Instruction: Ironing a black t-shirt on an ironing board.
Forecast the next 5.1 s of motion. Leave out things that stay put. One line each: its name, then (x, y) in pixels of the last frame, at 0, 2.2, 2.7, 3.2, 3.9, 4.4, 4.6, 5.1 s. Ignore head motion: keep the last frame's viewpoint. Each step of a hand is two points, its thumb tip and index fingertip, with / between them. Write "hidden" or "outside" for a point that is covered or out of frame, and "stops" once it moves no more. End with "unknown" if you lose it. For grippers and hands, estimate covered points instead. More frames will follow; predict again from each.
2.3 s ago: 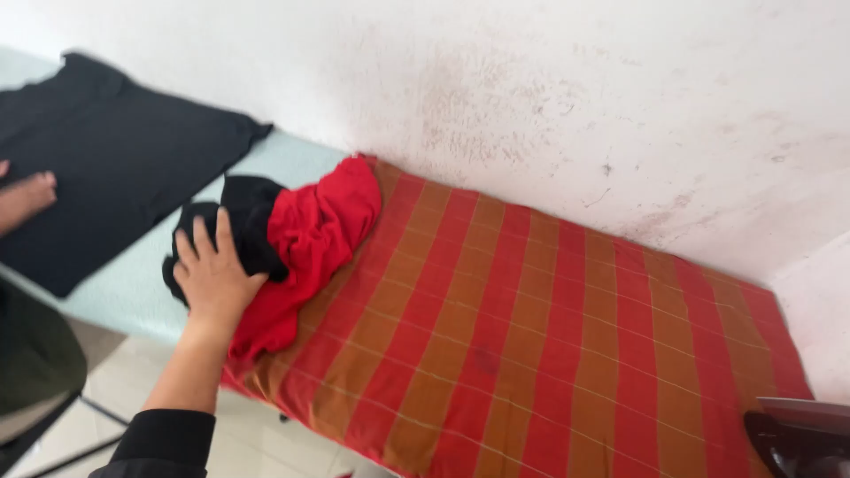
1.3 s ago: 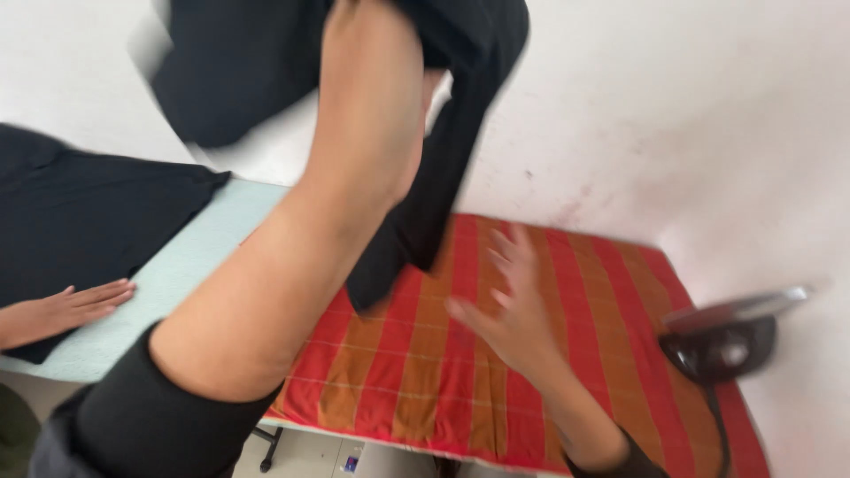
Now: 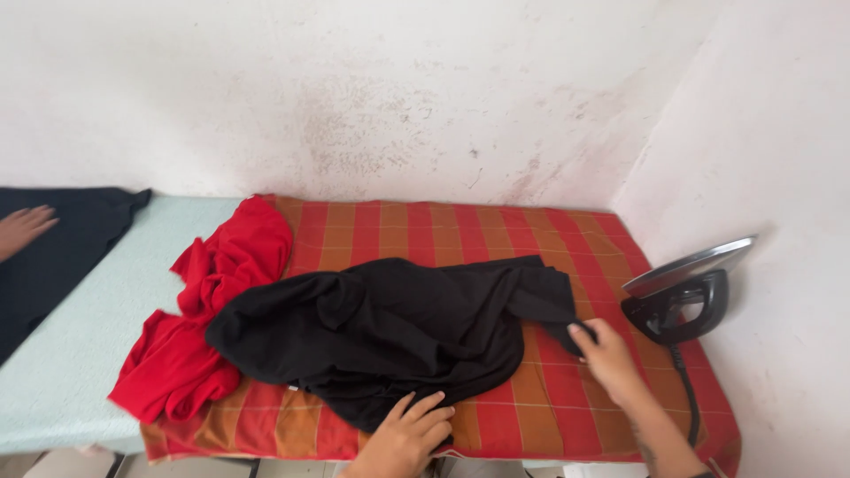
black t-shirt: (392, 332) hidden (444, 297) (421, 172) (452, 331) (453, 332) (443, 328) (448, 333)

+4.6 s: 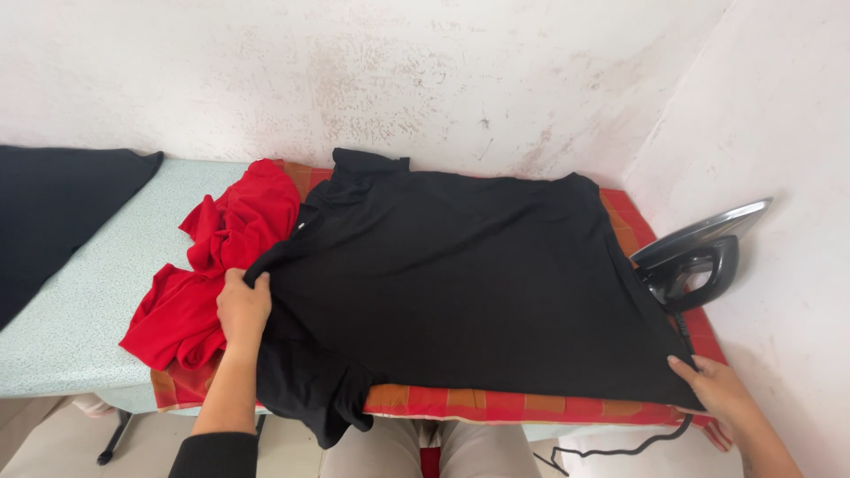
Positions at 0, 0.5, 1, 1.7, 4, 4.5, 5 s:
black t-shirt: (452, 285) (457, 288) (453, 193) (455, 250) (464, 273) stops
black and silver clothes iron: (696, 262) (696, 262) (696, 262) (696, 262) (696, 262) (691, 259) (635, 272)
left hand: (267, 277)/(255, 281) (285, 365)/(288, 372) (266, 103)/(256, 124) (243, 271)/(246, 283) (432, 211)/(429, 199) outside/(844, 157) (603, 263)/(620, 272)
right hand: (670, 356)/(665, 366) (674, 368)/(677, 363) (670, 142)/(658, 156) (719, 309)/(710, 300) (447, 398)/(494, 354) (698, 270)/(700, 277) (643, 271)/(668, 279)

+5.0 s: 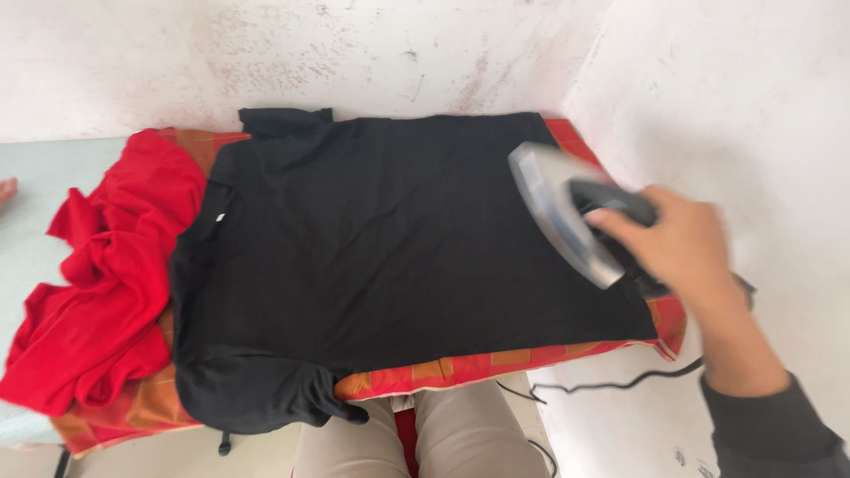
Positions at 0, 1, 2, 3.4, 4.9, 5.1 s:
black t-shirt: (392, 246) (385, 246) (394, 237) (348, 237) (382, 249) (382, 249)
black and silver clothes iron: (584, 219) (576, 264) (384, 279) (264, 325) (565, 318) (535, 323)
left hand: (560, 345)/(583, 307) (213, 283)/(197, 269) (180, 259)/(164, 263) (177, 322)/(162, 298) (228, 311)/(192, 292) (227, 315)/(191, 295)
right hand: (592, 216)/(617, 219) (559, 245)/(600, 258) (372, 282)/(403, 257) (227, 306)/(280, 264) (557, 307)/(599, 298) (525, 309)/(573, 300)

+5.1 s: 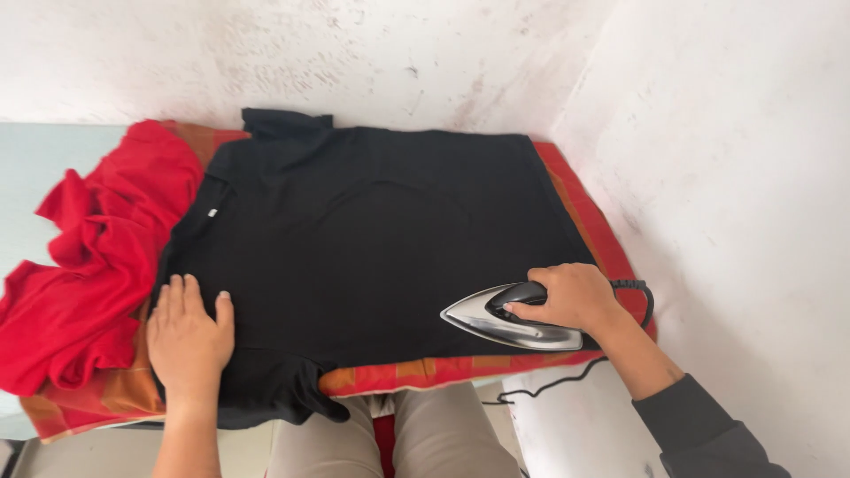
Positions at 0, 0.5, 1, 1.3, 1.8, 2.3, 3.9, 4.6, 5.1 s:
black t-shirt: (372, 250) (372, 250) (401, 227) (388, 222) (389, 232) (386, 242) (376, 247) stops
black and silver clothes iron: (518, 316) (481, 249) (409, 255) (369, 208) (389, 167) (464, 245) (502, 198) (443, 155) (433, 158)
left hand: (221, 299)/(187, 278) (221, 300)/(193, 280) (231, 146)/(200, 158) (217, 144)/(207, 144) (219, 148)/(206, 146) (218, 153)/(202, 151) (326, 256)/(321, 210) unknown
right hand: (509, 306)/(552, 299) (467, 233)/(500, 235) (404, 261)/(433, 241) (357, 206)/(392, 194) (374, 151)/(411, 156) (458, 248)/(496, 240) (492, 174)/(525, 177) (430, 135)/(455, 131) (420, 148)/(447, 137)

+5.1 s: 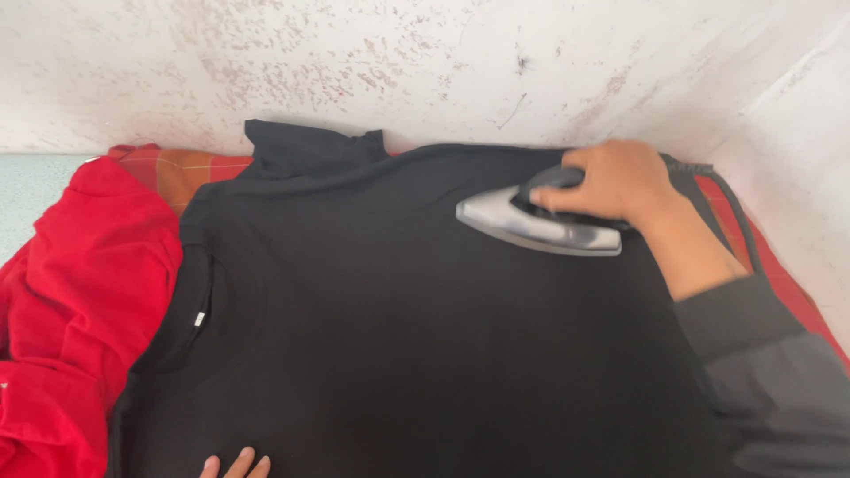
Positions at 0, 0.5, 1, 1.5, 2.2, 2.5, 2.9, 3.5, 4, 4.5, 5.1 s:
black t-shirt: (438, 312) (438, 312) (438, 312) (438, 312) (450, 318) (466, 328) (469, 343) (483, 420) (498, 444) stops
black and silver clothes iron: (547, 215) (483, 193) (630, 276) (810, 411) outside outside outside outside outside outside outside
right hand: (530, 204)/(567, 177) (461, 159)/(502, 140) (606, 225)/(650, 240) (804, 336)/(847, 393) (767, 474)/(817, 469) outside outside/(352, 427) outside outside/(515, 411) outside outside/(560, 420)

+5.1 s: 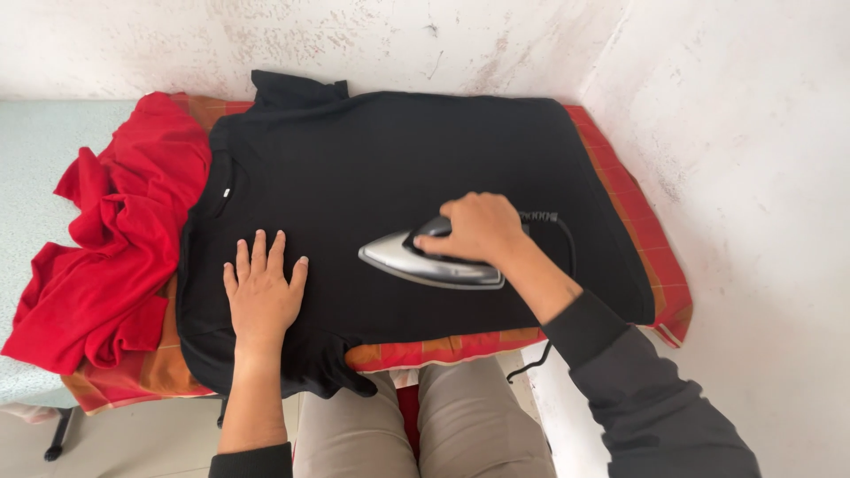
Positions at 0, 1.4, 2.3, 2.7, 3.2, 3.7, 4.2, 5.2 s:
black and silver clothes iron: (436, 256) (593, 234) (515, 295) (497, 242) (504, 256) (576, 241) (576, 241) (559, 241)
left hand: (304, 260)/(280, 237) (276, 266)/(271, 239) (282, 267)/(275, 238) (279, 268)/(273, 238) (297, 266)/(275, 237) (385, 224)/(374, 188) (338, 251)/(305, 225) (349, 271)/(334, 244)
right hand: (418, 248)/(447, 225) (586, 202)/(622, 206) (506, 286)/(538, 269) (474, 209)/(520, 202) (484, 222)/(525, 222) (403, 221)/(399, 188) (440, 233)/(455, 210) (554, 214)/(591, 205)

